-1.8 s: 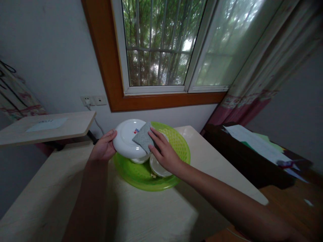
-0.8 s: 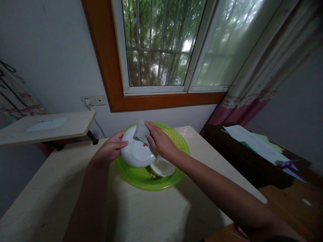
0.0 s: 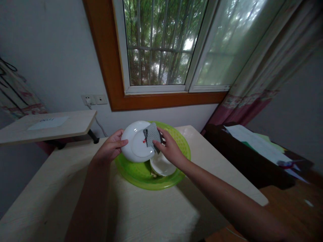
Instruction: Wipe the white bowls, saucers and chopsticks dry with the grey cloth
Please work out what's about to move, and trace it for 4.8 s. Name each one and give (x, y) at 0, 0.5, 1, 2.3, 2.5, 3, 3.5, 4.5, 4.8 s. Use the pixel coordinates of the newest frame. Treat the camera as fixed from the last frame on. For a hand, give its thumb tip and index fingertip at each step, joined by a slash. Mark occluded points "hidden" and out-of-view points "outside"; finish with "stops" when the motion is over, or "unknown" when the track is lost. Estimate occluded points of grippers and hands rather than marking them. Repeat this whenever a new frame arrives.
grey cloth: (152, 136) (156, 140) (156, 136) (152, 137) (153, 141) (157, 143) (149, 152) (156, 140) (153, 145)
left hand: (129, 141)/(128, 136) (132, 145)/(133, 135) (134, 144)/(132, 132) (128, 139)/(124, 134) (129, 139)/(125, 134) (129, 139)/(126, 134) (126, 134)/(127, 129) (130, 138)/(127, 133) (129, 134)/(129, 130)
right hand: (154, 141)/(155, 128) (156, 141)/(156, 136) (156, 133)/(153, 132) (154, 140)/(157, 126) (154, 138)/(157, 130) (155, 134)/(153, 133) (151, 144)/(149, 141) (153, 133)/(152, 134) (153, 137)/(151, 138)

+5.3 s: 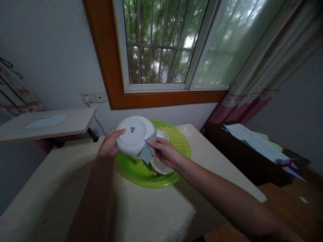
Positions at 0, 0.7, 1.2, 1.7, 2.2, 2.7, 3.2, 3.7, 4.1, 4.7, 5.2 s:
white saucer with red and blue mark: (135, 136) (137, 143) (139, 142) (136, 136) (135, 136) (138, 138) (139, 137) (141, 141) (139, 140) (140, 141) (142, 142)
grey cloth: (148, 149) (155, 143) (158, 138) (149, 149) (161, 140) (150, 136) (148, 141) (141, 136) (149, 139) (147, 135) (140, 143)
left hand: (128, 131)/(129, 125) (131, 141)/(127, 133) (133, 136)/(129, 132) (129, 131)/(130, 127) (127, 132)/(129, 128) (130, 131)/(132, 129) (128, 130)/(132, 128) (132, 133)/(135, 129) (128, 131)/(130, 131) (131, 133)/(131, 132) (132, 134)/(131, 133)
right hand: (148, 142)/(146, 140) (153, 136)/(152, 133) (154, 131)/(153, 130) (149, 143)/(146, 139) (157, 136)/(156, 134) (152, 143)/(149, 134) (148, 158)/(142, 142) (140, 151)/(135, 136) (150, 150)/(143, 141) (147, 143)/(144, 134) (141, 156)/(134, 144)

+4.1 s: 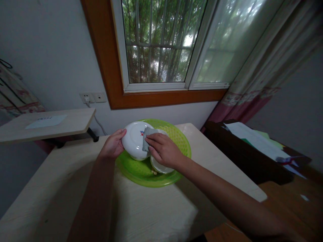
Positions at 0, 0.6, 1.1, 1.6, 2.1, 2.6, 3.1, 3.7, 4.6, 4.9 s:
white saucer with red and blue mark: (139, 140) (140, 141) (141, 141) (141, 143) (139, 141) (138, 140) (139, 141) (140, 141) (142, 146) (142, 145)
grey cloth: (148, 138) (147, 134) (139, 142) (145, 134) (140, 143) (147, 140) (142, 134) (138, 138) (145, 130) (137, 131)
left hand: (128, 131)/(129, 131) (131, 133)/(131, 132) (132, 134)/(131, 133) (133, 135)/(133, 133) (129, 132)/(128, 133) (128, 132)/(128, 131) (130, 133)/(130, 132) (131, 134)/(131, 132) (134, 137)/(135, 133) (134, 138)/(134, 134)
right hand: (149, 149)/(143, 140) (147, 143)/(144, 133) (141, 155)/(134, 143) (146, 142)/(144, 129) (142, 156)/(136, 143) (149, 149)/(145, 142) (144, 146)/(141, 134) (143, 150)/(136, 138) (148, 135)/(144, 124) (141, 141)/(133, 130)

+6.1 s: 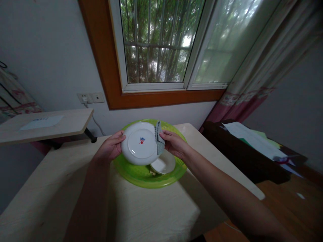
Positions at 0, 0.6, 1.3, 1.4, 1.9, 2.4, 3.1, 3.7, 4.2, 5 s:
white saucer with red and blue mark: (140, 143) (139, 144) (136, 137) (136, 138) (142, 149) (142, 152) (137, 141) (143, 148) (139, 147) (141, 145)
grey cloth: (159, 138) (156, 138) (154, 142) (153, 143) (157, 140) (153, 142) (154, 141) (157, 140) (153, 142) (158, 140)
left hand: (126, 137)/(128, 134) (134, 140)/(131, 126) (128, 131)/(126, 124) (128, 131)/(126, 126) (136, 139)/(135, 129) (139, 144)/(138, 132) (131, 133)/(127, 126) (140, 143)/(138, 129) (137, 141)/(134, 129) (136, 138)/(133, 128)
right hand: (159, 134)/(157, 134) (155, 135)/(152, 132) (154, 140)/(152, 139) (153, 141)/(151, 140) (155, 135)/(151, 136) (150, 137)/(148, 139) (154, 142)/(150, 140) (154, 138)/(151, 137) (152, 141)/(148, 139) (156, 139)/(153, 138)

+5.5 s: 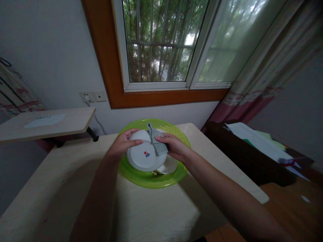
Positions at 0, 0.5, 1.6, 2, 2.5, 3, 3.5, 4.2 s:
white saucer with red and blue mark: (146, 151) (140, 145) (142, 150) (141, 149) (140, 145) (144, 150) (143, 153) (140, 144)
left hand: (143, 142)/(141, 131) (137, 135)/(134, 128) (139, 138)/(136, 130) (139, 138)/(136, 129) (135, 133)/(131, 127) (139, 139)/(137, 129) (141, 142)/(139, 132) (137, 134)/(132, 128)
right hand: (155, 138)/(152, 138) (156, 143)/(152, 141) (158, 128)/(155, 131) (155, 133)/(154, 133) (159, 138)/(157, 139) (159, 136)/(158, 138) (154, 137)/(152, 139) (157, 140)/(154, 140)

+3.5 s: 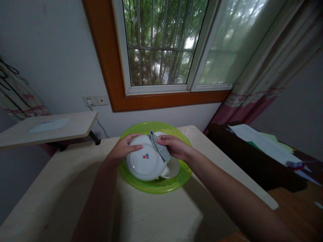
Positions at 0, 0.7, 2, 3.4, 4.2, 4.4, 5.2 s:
white saucer with red and blue mark: (145, 157) (142, 148) (145, 153) (145, 152) (143, 148) (144, 149) (144, 151)
grey cloth: (160, 147) (160, 146) (160, 143) (159, 141) (163, 144) (164, 140) (150, 137)
left hand: (143, 146)/(141, 136) (138, 138)/(134, 131) (142, 142)/(137, 138) (142, 143)/(137, 138) (138, 137)/(134, 135) (140, 139)/(135, 136) (141, 141)/(136, 137)
right hand: (155, 141)/(154, 142) (159, 144)/(156, 144) (157, 140)/(154, 141) (157, 140)/(153, 140) (162, 144)/(160, 142) (163, 138)/(160, 137) (155, 140)/(148, 133)

